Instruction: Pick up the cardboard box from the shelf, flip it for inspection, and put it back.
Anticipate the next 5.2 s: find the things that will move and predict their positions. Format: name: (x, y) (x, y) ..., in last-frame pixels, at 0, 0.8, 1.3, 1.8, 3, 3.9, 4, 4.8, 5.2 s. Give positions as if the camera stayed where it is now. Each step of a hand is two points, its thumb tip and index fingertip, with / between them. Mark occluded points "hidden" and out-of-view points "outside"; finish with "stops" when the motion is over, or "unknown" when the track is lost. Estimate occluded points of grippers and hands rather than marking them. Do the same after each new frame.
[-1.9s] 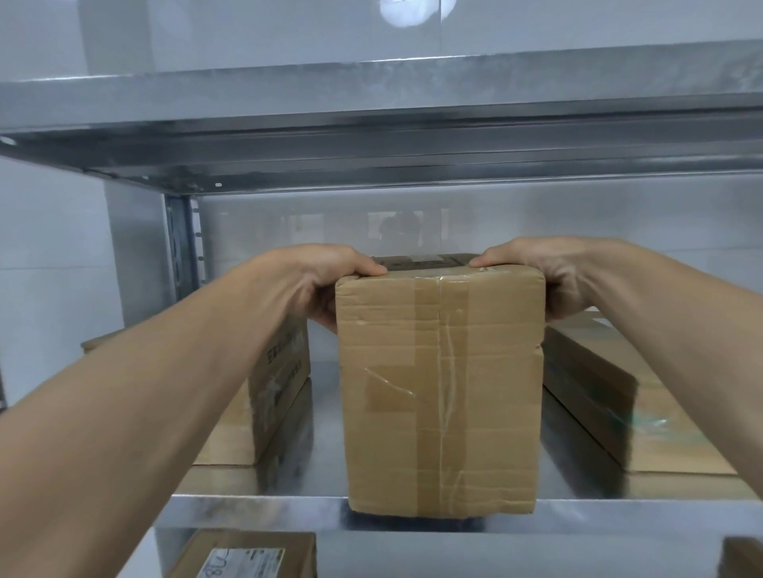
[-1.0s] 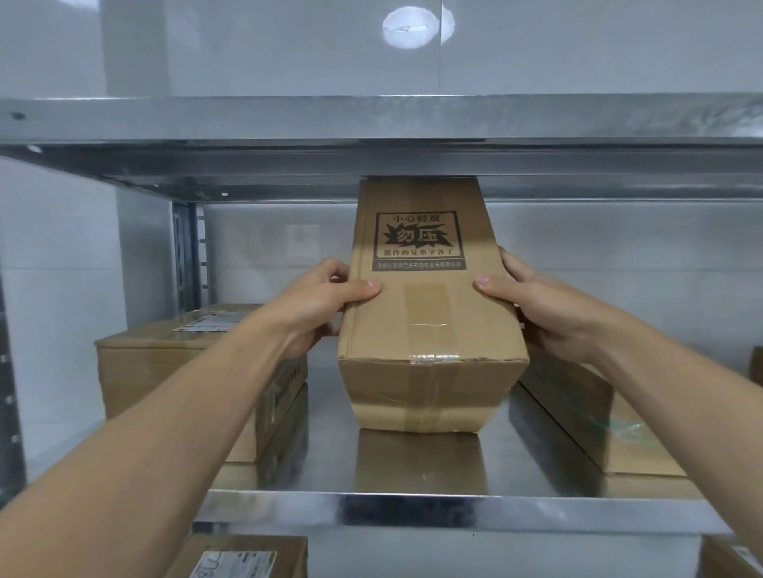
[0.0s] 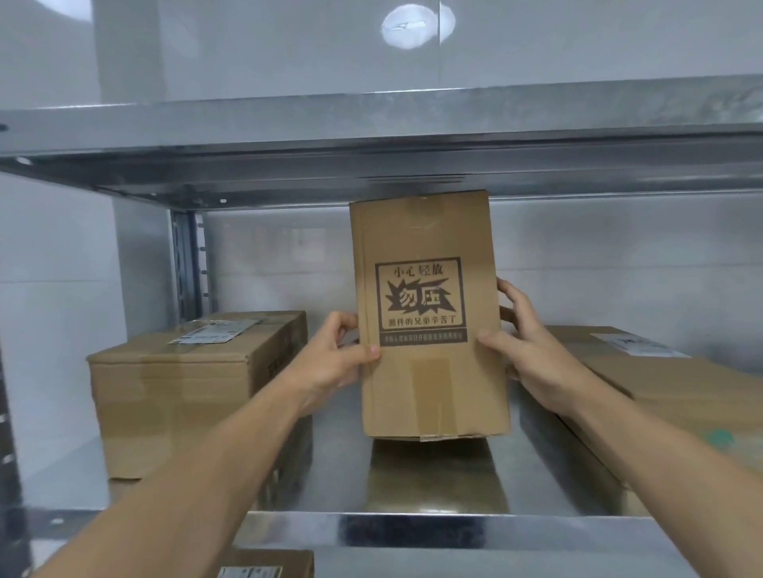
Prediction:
large cardboard box with black warning print: (429, 317) (421, 354) (428, 357) (428, 308) (443, 292) (461, 303) (464, 304) (431, 371) (426, 383)
left hand: (380, 352)/(369, 332) (376, 210)/(367, 245) (376, 240)/(377, 251) (382, 232)/(381, 243) (402, 215)/(394, 230) (463, 254)/(462, 235) (446, 282)/(449, 253) (344, 315)/(364, 322) (346, 317)/(357, 348)
right hand: (469, 324)/(489, 272) (462, 197)/(473, 246) (473, 258)/(463, 258) (462, 235)/(461, 245) (497, 232)/(485, 244) (528, 310)/(522, 307) (526, 328)/(524, 317) (527, 311)/(466, 320) (497, 289)/(456, 326)

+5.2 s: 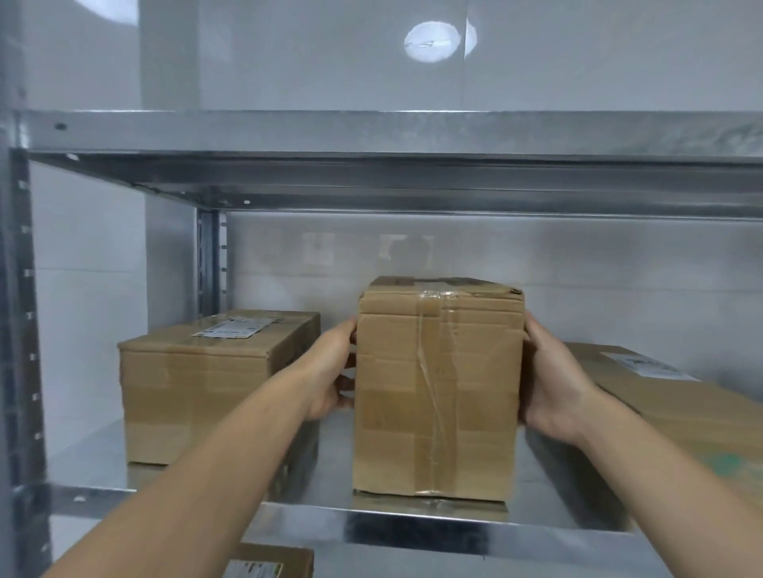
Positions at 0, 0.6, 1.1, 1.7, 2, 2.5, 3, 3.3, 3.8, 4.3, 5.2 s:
large cardboard box with black warning print: (439, 389) (442, 393) (450, 386) (455, 372) (451, 380) (445, 402) (437, 396) (431, 391) (430, 390) (421, 388) (421, 388)
left hand: (365, 320)/(374, 351) (407, 298)/(395, 322) (390, 274)/(382, 326) (353, 354)/(365, 367) (350, 339)/(358, 350) (351, 339)/(384, 348) (345, 335)/(375, 345) (340, 332)/(369, 341) (344, 333)/(374, 345) (330, 311)/(342, 315) (570, 281)/(563, 276)
right hand: (513, 302)/(470, 336) (470, 316)/(475, 326) (486, 290)/(490, 314) (569, 352)/(523, 334) (551, 367)/(528, 367) (539, 356)/(498, 377) (537, 353)/(492, 365) (528, 350)/(484, 363) (524, 350)/(482, 365) (525, 339)/(492, 351) (692, 322)/(669, 328)

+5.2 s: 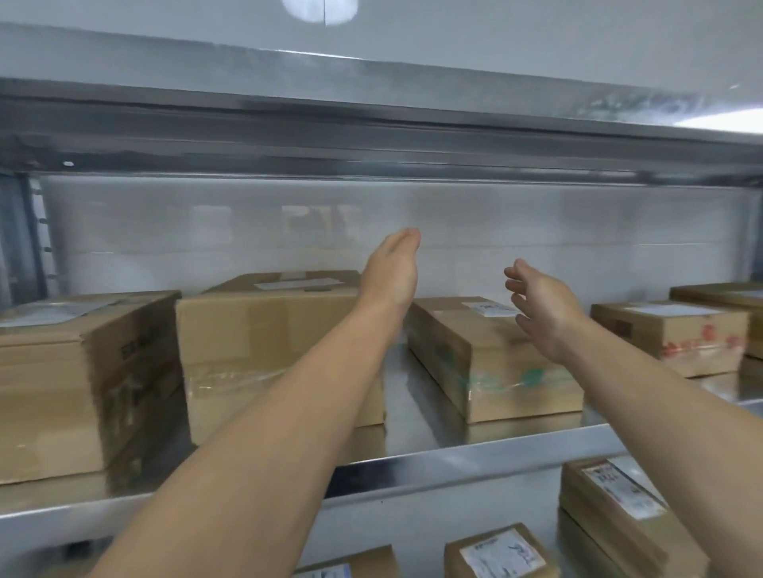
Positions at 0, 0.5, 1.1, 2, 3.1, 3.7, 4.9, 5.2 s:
long cardboard box with green-printed tape: (491, 360) (491, 360) (508, 357) (556, 361) (557, 316) (548, 287) (551, 289) (550, 280)
left hand: (411, 234)/(410, 231) (443, 289)/(427, 296) (449, 318)/(472, 333) (491, 322)/(524, 337) (500, 321)/(502, 288) (486, 281)/(482, 273) (498, 278)/(489, 270) (492, 290)/(498, 271)
right hand: (512, 265)/(500, 273) (560, 263)/(540, 274) (543, 307)/(522, 327) (583, 310)/(570, 339) (597, 297)/(582, 301) (608, 274)/(583, 278) (602, 276)/(571, 284) (603, 292)/(578, 280)

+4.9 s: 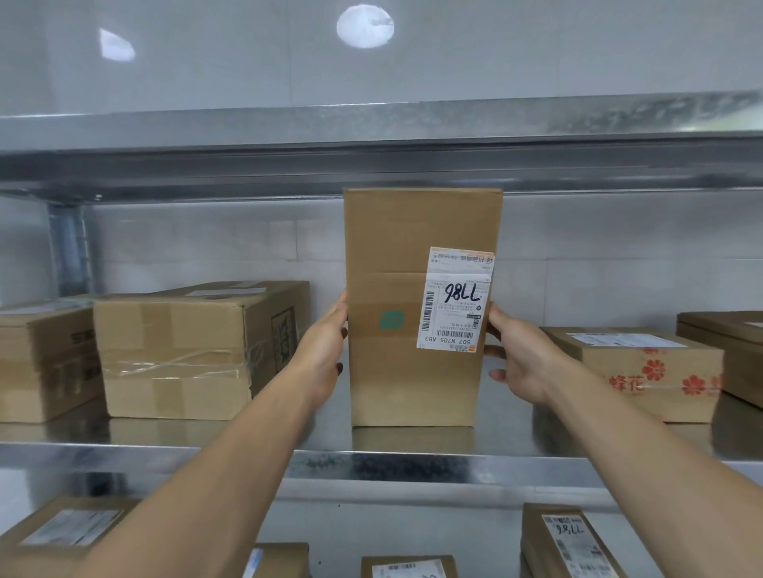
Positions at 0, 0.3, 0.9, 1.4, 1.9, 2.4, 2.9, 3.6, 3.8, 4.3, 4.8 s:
long cardboard box with green-printed tape: (420, 306) (421, 298) (410, 300) (418, 362) (419, 370) (418, 371) (412, 367) (412, 371) (420, 372) (422, 371) (422, 364)
left hand: (348, 293)/(359, 286) (346, 305)/(362, 286) (340, 318)/(356, 314) (347, 319)/(355, 324) (349, 327)/(353, 334) (335, 320)/(349, 326) (321, 324)/(329, 329) (382, 317)/(400, 334) (380, 307)/(406, 325) (379, 307)/(405, 327) (384, 302)/(405, 316)
right hand: (480, 295)/(461, 303) (490, 313)/(469, 299) (490, 304)/(468, 307) (477, 298)/(461, 317) (483, 305)/(465, 324) (476, 335)/(478, 343) (483, 355)/(463, 347) (449, 322)/(417, 348) (437, 326)/(421, 357) (441, 327)/(423, 359) (447, 320)/(426, 348)

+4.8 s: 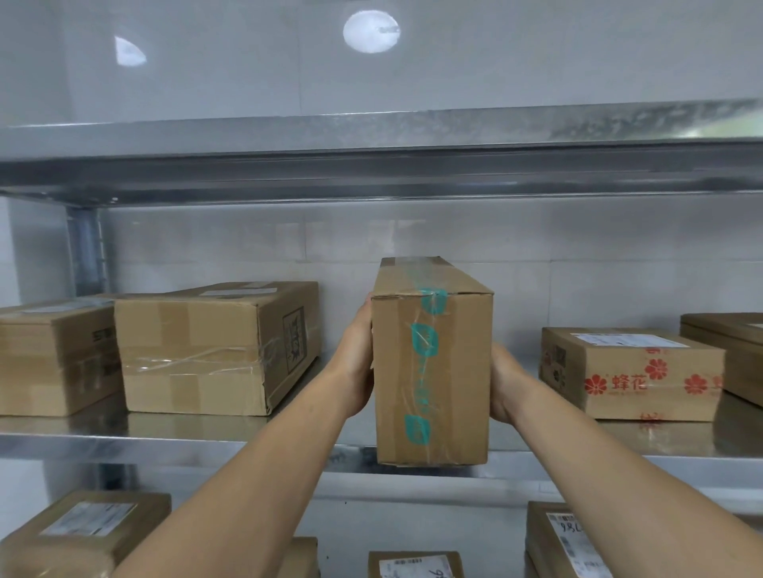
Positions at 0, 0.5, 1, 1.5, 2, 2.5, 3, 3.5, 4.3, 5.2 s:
long cardboard box with green-printed tape: (430, 361) (432, 324) (424, 309) (423, 313) (419, 311) (424, 280) (442, 365) (424, 370) (442, 352) (426, 355)
left hand: (394, 301)/(414, 315) (382, 286)/(385, 292) (374, 283)/(384, 291) (374, 288)/(392, 280) (371, 299)/(384, 284) (369, 298)/(378, 299) (386, 290)/(394, 296) (391, 317)/(402, 320) (362, 333)/(369, 338) (355, 305)/(383, 314)
right hand: (454, 319)/(434, 346) (449, 305)/(434, 306) (462, 322)/(446, 291) (456, 306)/(447, 290) (458, 304)/(441, 278) (453, 298)/(445, 284) (458, 316)/(461, 317) (498, 274)/(458, 317) (498, 302)/(498, 317) (489, 331)/(475, 342)

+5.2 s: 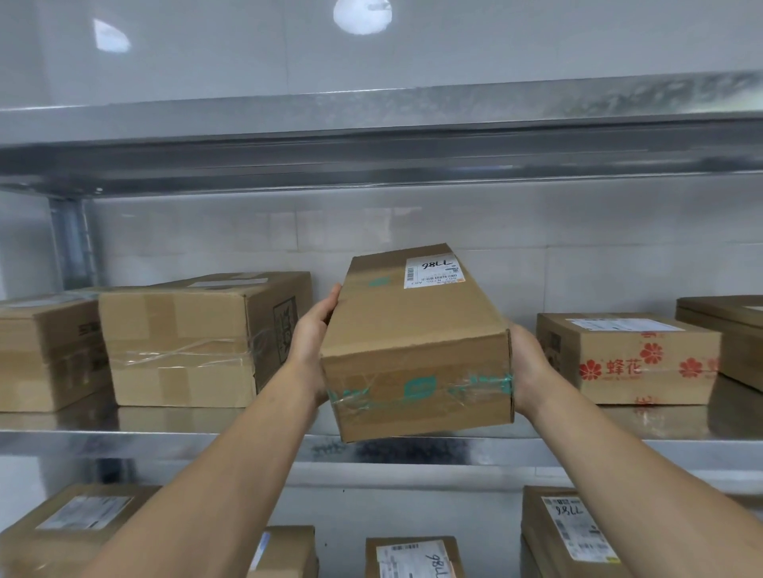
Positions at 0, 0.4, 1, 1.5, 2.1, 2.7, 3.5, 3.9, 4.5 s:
long cardboard box with green-printed tape: (417, 343) (416, 348) (417, 349) (414, 348) (418, 362) (417, 371) stops
left hand: (344, 294)/(372, 302) (342, 295)/(362, 302) (346, 298)/(361, 307) (339, 300)/(359, 311) (348, 306)/(369, 327) (369, 324)/(379, 343) (380, 333)/(380, 349) (382, 337)/(384, 350) (380, 340)/(379, 353)
right hand: (482, 318)/(468, 329) (483, 295)/(444, 315) (485, 294)/(447, 318) (482, 295)/(446, 314) (481, 301)/(446, 326) (451, 319)/(439, 332) (432, 333)/(437, 347) (433, 337)/(439, 350) (434, 340)/(438, 351)

